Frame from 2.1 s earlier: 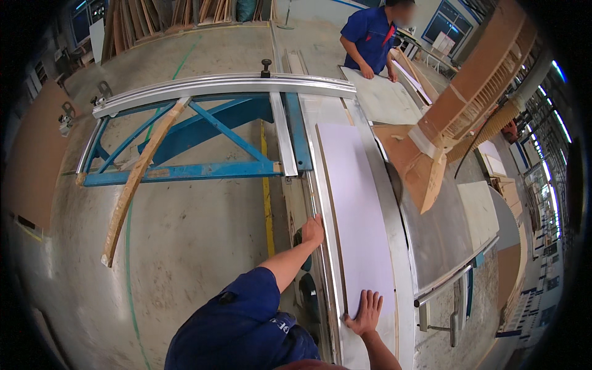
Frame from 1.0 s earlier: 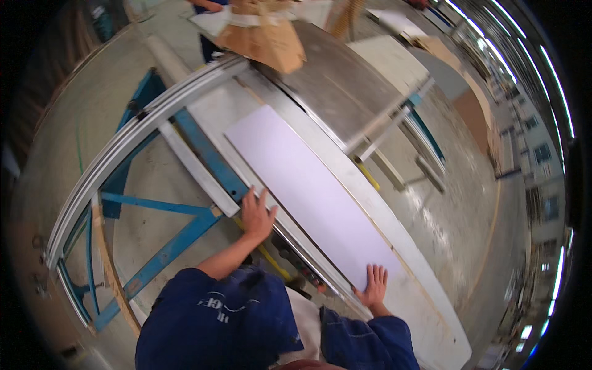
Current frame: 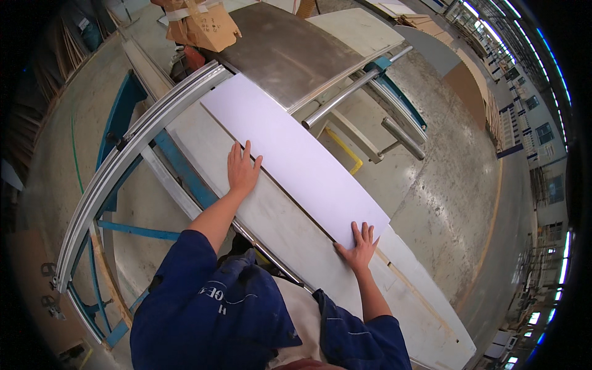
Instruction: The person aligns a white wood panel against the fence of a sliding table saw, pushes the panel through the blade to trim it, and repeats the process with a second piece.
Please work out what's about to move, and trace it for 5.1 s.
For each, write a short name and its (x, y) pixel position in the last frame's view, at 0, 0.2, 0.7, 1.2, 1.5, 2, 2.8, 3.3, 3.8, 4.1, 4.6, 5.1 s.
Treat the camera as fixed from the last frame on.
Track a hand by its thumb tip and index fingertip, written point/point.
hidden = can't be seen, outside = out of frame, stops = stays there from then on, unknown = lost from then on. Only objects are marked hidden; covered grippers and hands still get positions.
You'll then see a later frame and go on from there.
white wood panel: (296, 157) (290, 145) (287, 141) (290, 141) (286, 141) (294, 147) (300, 155) (296, 154) (263, 140) (251, 136) (237, 131) (222, 121)
sliding saw table with aluminium fence and blue frame: (254, 199) (254, 199) (254, 199) (254, 199) (254, 199) (254, 199) (253, 210) (255, 205) (244, 194) (237, 191) (228, 186) (214, 177)
left hand: (260, 159)/(247, 142) (257, 146)/(245, 129) (251, 144)/(243, 125) (250, 142)/(242, 124) (248, 141)/(240, 124) (230, 151)/(219, 140) (224, 207)/(219, 221) (227, 204)/(221, 218) (211, 195)/(208, 209) (203, 190)/(201, 205) (190, 182)/(189, 197) (172, 177)/(177, 188)
right hand: (336, 247)/(354, 223) (333, 237)/(353, 213) (329, 237)/(348, 214) (331, 233)/(343, 210) (332, 232)/(332, 212) (326, 219)/(323, 205) (318, 211)/(315, 199) (316, 208)/(313, 195) (295, 192)/(290, 179) (285, 185)/(279, 173) (268, 177)/(261, 164) (250, 167)/(244, 155)

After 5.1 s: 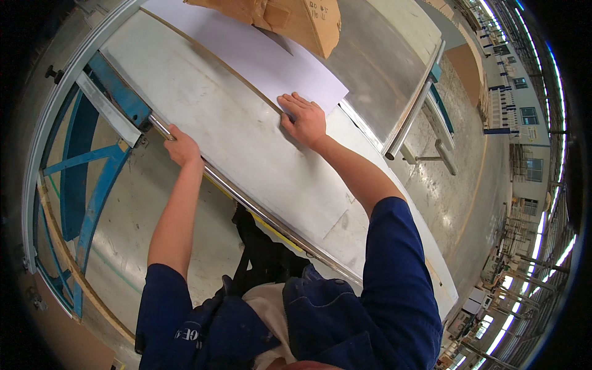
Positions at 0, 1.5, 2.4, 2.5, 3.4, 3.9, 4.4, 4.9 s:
white wood panel: (254, 51) (208, 27) (200, 35) (200, 36) (266, 128) (313, 176) (340, 229) (309, 239)
sliding saw table with aluminium fence and blue frame: (217, 120) (188, 109) (188, 110) (189, 110) (233, 114) (245, 153) stops
left hand: (170, 125)/(174, 138) (130, 105)/(141, 118) (133, 107)/(144, 120) (133, 107)/(145, 120) (171, 140)/(182, 148) (217, 233)/(219, 235) (228, 184)/(194, 158) (182, 235)/(155, 226)
right hand: (287, 116)/(281, 99) (234, 81)/(231, 64) (235, 110)/(238, 71) (238, 113)/(239, 76) (354, 261)/(363, 229) (366, 282)/(392, 255) (367, 278)/(388, 260) (371, 254)/(381, 238)

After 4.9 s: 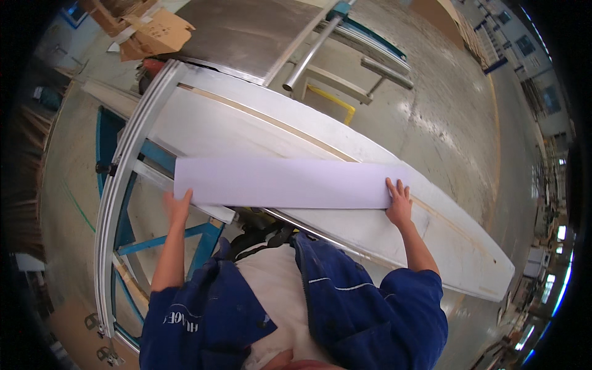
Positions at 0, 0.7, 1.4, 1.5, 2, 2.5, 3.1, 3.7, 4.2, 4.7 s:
white wood panel: (291, 183) (245, 175) (194, 91) (197, 90) (200, 80) (202, 73) (203, 72) (197, 78) (180, 103) (178, 102)
sliding saw table with aluminium fence and blue frame: (259, 176) (259, 176) (259, 176) (259, 176) (259, 176) (248, 169) (247, 172) (245, 169) (248, 162) (256, 148)
left hand: (193, 191)/(178, 191) (194, 271)/(174, 270) (171, 187)/(145, 180) (170, 172)/(145, 166) (178, 149)/(154, 143) (140, 114)/(131, 116) (142, 114)/(133, 122) (143, 113)/(136, 123) stops
right hand: (394, 208)/(389, 180) (301, 146)/(295, 129) (191, 139)/(185, 127) (181, 134)/(176, 125) (177, 113)/(176, 104) (179, 106)/(178, 99) (179, 106)/(179, 101) (178, 105)/(177, 100) (178, 106)/(176, 102) (176, 122)/(170, 109)

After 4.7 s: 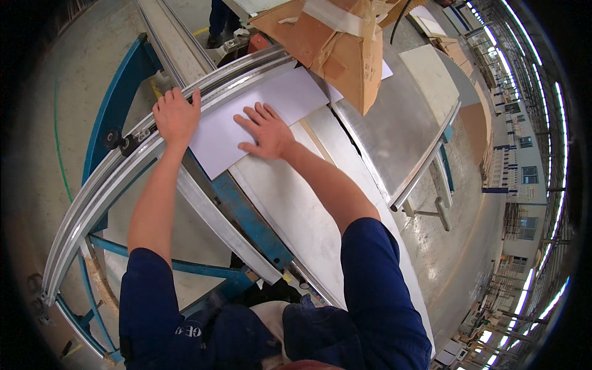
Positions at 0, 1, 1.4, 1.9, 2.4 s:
white wood panel: (257, 117) (278, 138) (345, 158) (357, 140) (361, 94)
sliding saw table with aluminium fence and blue frame: (287, 183) (283, 189) (275, 195) (270, 201) (264, 199)
left hand: (197, 91)/(178, 94) (200, 97)/(181, 97) (200, 113)/(180, 112) (200, 124)/(181, 121) (194, 125)/(177, 121)
right hand: (241, 148)/(238, 117) (245, 212)/(244, 174) (334, 230)/(345, 205) (355, 194)/(373, 177) (359, 133)/(372, 126)

